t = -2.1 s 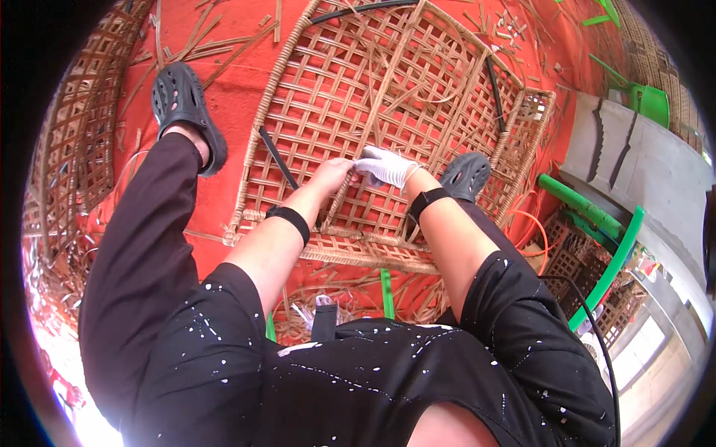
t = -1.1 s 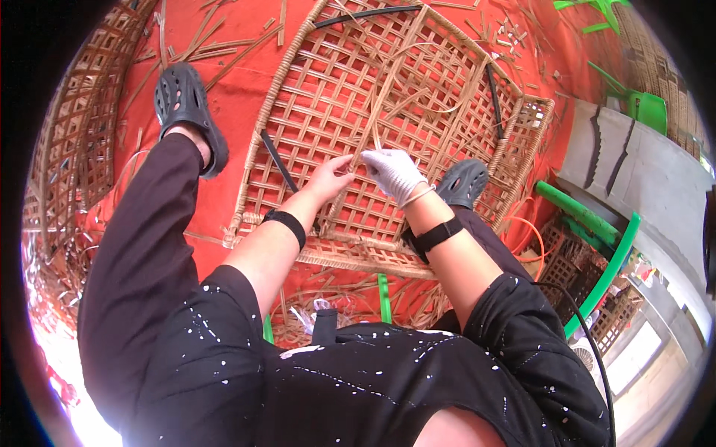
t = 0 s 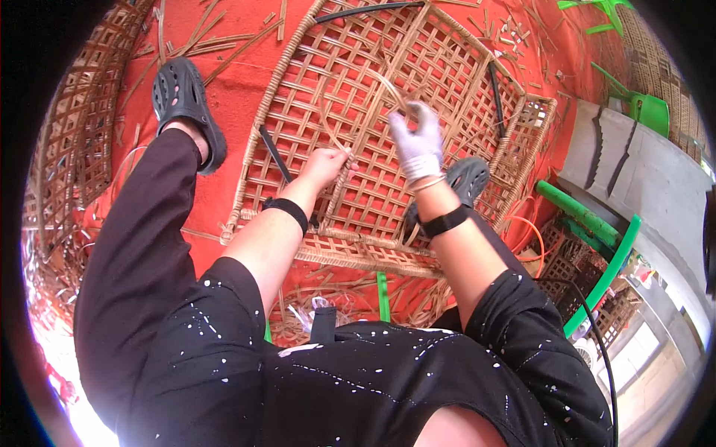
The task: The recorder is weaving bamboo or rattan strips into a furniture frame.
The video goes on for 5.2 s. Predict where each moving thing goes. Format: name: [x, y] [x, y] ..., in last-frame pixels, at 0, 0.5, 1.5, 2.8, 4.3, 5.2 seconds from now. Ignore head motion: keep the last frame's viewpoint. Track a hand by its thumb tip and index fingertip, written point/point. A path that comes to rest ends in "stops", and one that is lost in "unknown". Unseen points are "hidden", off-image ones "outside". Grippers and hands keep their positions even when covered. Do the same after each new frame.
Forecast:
long flat rattan strip: [367, 74] [317, 100] [330, 146] [472, 133] [364, 88] [379, 91]
left hand: [349, 149]/[354, 162] [345, 153]/[351, 163] [349, 152]/[358, 161] [352, 148]/[348, 151] [359, 153]/[365, 152] [356, 154]/[354, 147]
right hand: [394, 115]/[414, 101] [333, 181]/[335, 175] [355, 138]/[359, 142] [563, 50]/[564, 48] [365, 140]/[369, 155] [368, 116]/[374, 140]

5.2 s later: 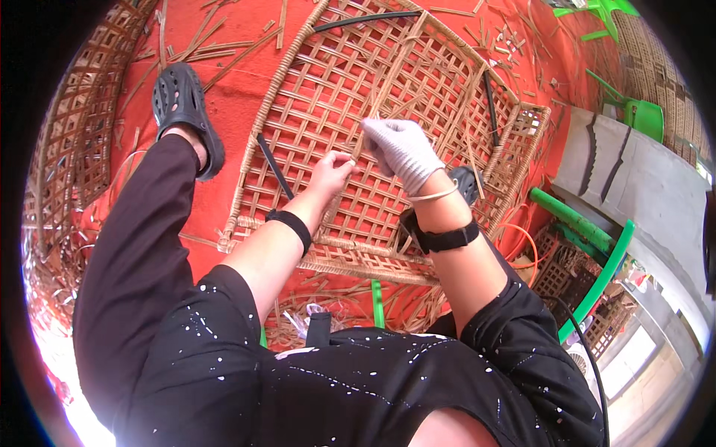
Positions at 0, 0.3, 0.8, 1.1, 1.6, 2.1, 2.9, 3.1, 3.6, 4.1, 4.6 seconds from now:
long flat rattan strip: [378, 101] [400, 71] [415, 28] [343, 24] [352, 142] [494, 118] [351, 132] [385, 150] [469, 44] [332, 76] [398, 75]
left hand: [354, 162]/[352, 155] [361, 164]/[357, 153] [356, 153]/[357, 161] [351, 147]/[356, 161] [358, 151]/[363, 161] [364, 151]/[355, 147] [354, 145]/[360, 149] [362, 150]/[355, 143] [355, 137]/[350, 143] [356, 134]/[360, 144] [356, 133]/[362, 142]
right hand: [367, 126]/[372, 150] [429, 65]/[419, 103] [472, 20]/[458, 31] [378, 114]/[380, 123] [359, 132]/[371, 142] [569, 77]/[532, 61] [359, 127]/[368, 133] [400, 88]/[404, 99] [536, 52]/[533, 47] [366, 111]/[365, 122] [368, 120]/[367, 132]

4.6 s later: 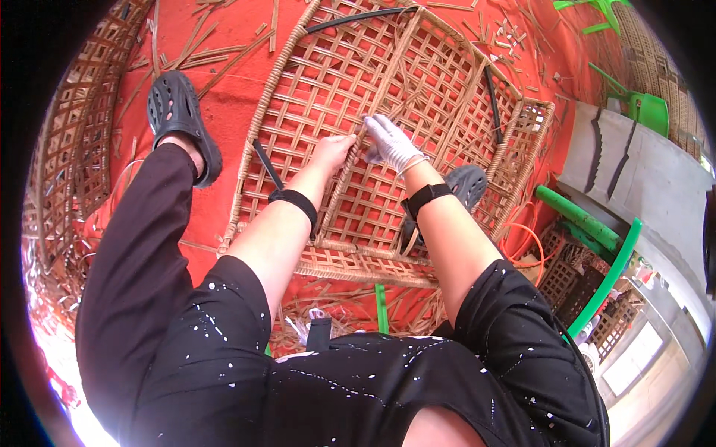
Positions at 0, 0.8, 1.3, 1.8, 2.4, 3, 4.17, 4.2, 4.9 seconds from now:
long flat rattan strip: [397, 73] [440, 40] [340, 79] [492, 59] [343, 93] [440, 37] [365, 23] [358, 17] [429, 76]
left hand: [356, 134]/[362, 143] [359, 133]/[361, 141] [359, 131]/[366, 143] [372, 127]/[369, 130] [363, 123]/[366, 134] [363, 119]/[362, 125] [365, 109]/[364, 119] [367, 109]/[367, 120] [377, 117]/[366, 114]
right hand: [368, 120]/[367, 133] [479, 35]/[485, 20] [363, 109]/[363, 124] [553, 3]/[519, 6] [369, 96]/[363, 114] outside/[482, 0] [437, 31]/[446, 37] [426, 44]/[434, 55] [454, 35]/[449, 55]

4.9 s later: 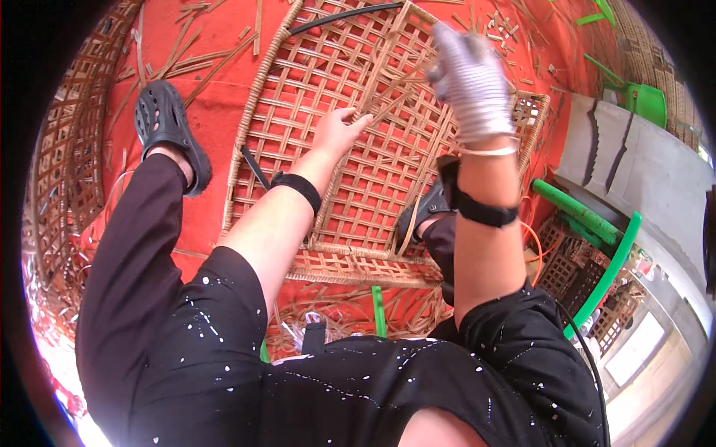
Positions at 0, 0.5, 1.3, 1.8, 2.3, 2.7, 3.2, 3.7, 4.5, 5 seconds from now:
long flat rattan strip: [420, 73] [333, 74] [485, 10] [349, 75] [453, 4] [340, 54] [408, 67] [342, 32] [508, 68] [360, 62]
left hand: [369, 116]/[358, 114] [362, 102]/[360, 112] [373, 103]/[366, 108] [361, 99]/[362, 108] [369, 96]/[362, 104] [362, 85]/[362, 99] [381, 93]/[379, 97] [366, 80]/[367, 93] [376, 84]/[369, 91] [367, 80]/[368, 89]
right hand: [441, 29]/[438, 50] [395, 69]/[394, 87] outside [383, 68]/[366, 83] outside [393, 61]/[380, 75] [420, 45]/[424, 55] [408, 35]/[404, 51] outside [378, 53]/[377, 68]

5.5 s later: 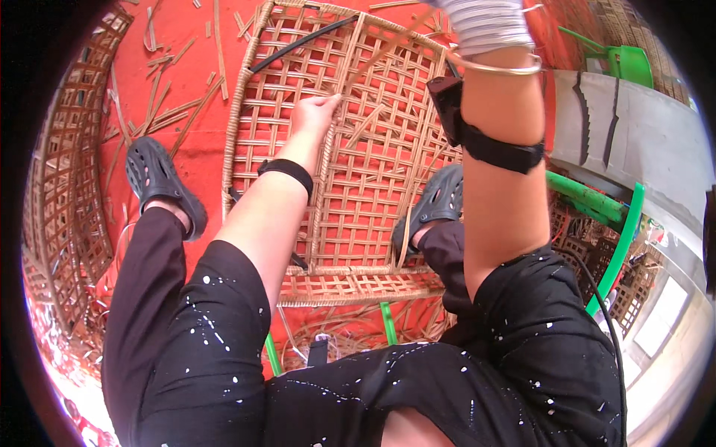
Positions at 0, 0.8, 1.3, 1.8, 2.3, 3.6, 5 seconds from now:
long flat rattan strip: [397, 39] [372, 60] [288, 48] [363, 52] [278, 46] [381, 125] [366, 156]
left hand: [344, 97]/[339, 104] [345, 101]/[340, 107] [329, 90]/[333, 97] [343, 95]/[337, 98] [333, 84]/[338, 92] outside/[217, 443] [248, 434]/[225, 413]
right hand: outside [372, 20]/[383, 39] [355, 47]/[357, 60] [358, 15]/[375, 31] [364, 47]/[361, 60] [366, 149]/[366, 145] [372, 180]/[372, 176]

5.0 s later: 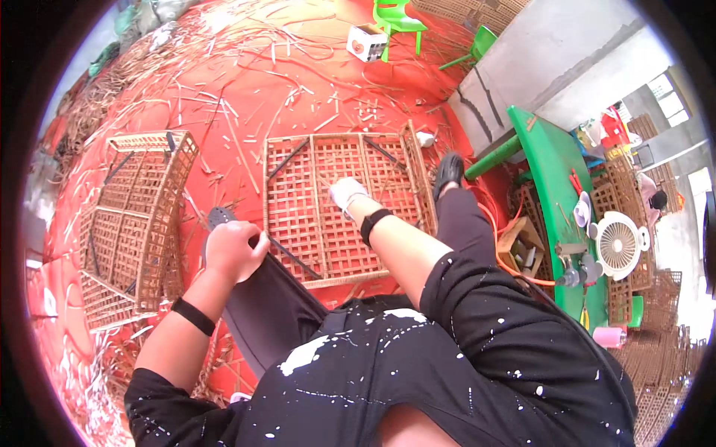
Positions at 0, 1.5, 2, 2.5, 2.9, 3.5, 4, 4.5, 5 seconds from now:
woven rattan lattice frame: [341, 205] [327, 202] [341, 163] [348, 144] [348, 151] [346, 167] [357, 166] [348, 168] [351, 170]
long flat rattan strip: [329, 186] [446, 218] [508, 193] [460, 218] [462, 253] [439, 273] [423, 276] [455, 277] [473, 266]
left hand: [263, 235]/[257, 239] [304, 118]/[286, 115] [370, 40]/[342, 26] [308, 84]/[283, 69] [329, 100]/[294, 94] [306, 100]/[271, 108] [331, 116]/[293, 114] [320, 117]/[283, 109] [329, 107]/[295, 98]
right hand: [335, 195]/[338, 197] [489, 251]/[487, 256] [597, 265]/[583, 226] [493, 243]/[490, 260] [499, 278]/[498, 298] [499, 296]/[494, 306] [480, 310]/[475, 310] [496, 313]/[491, 311] [504, 299]/[503, 310]

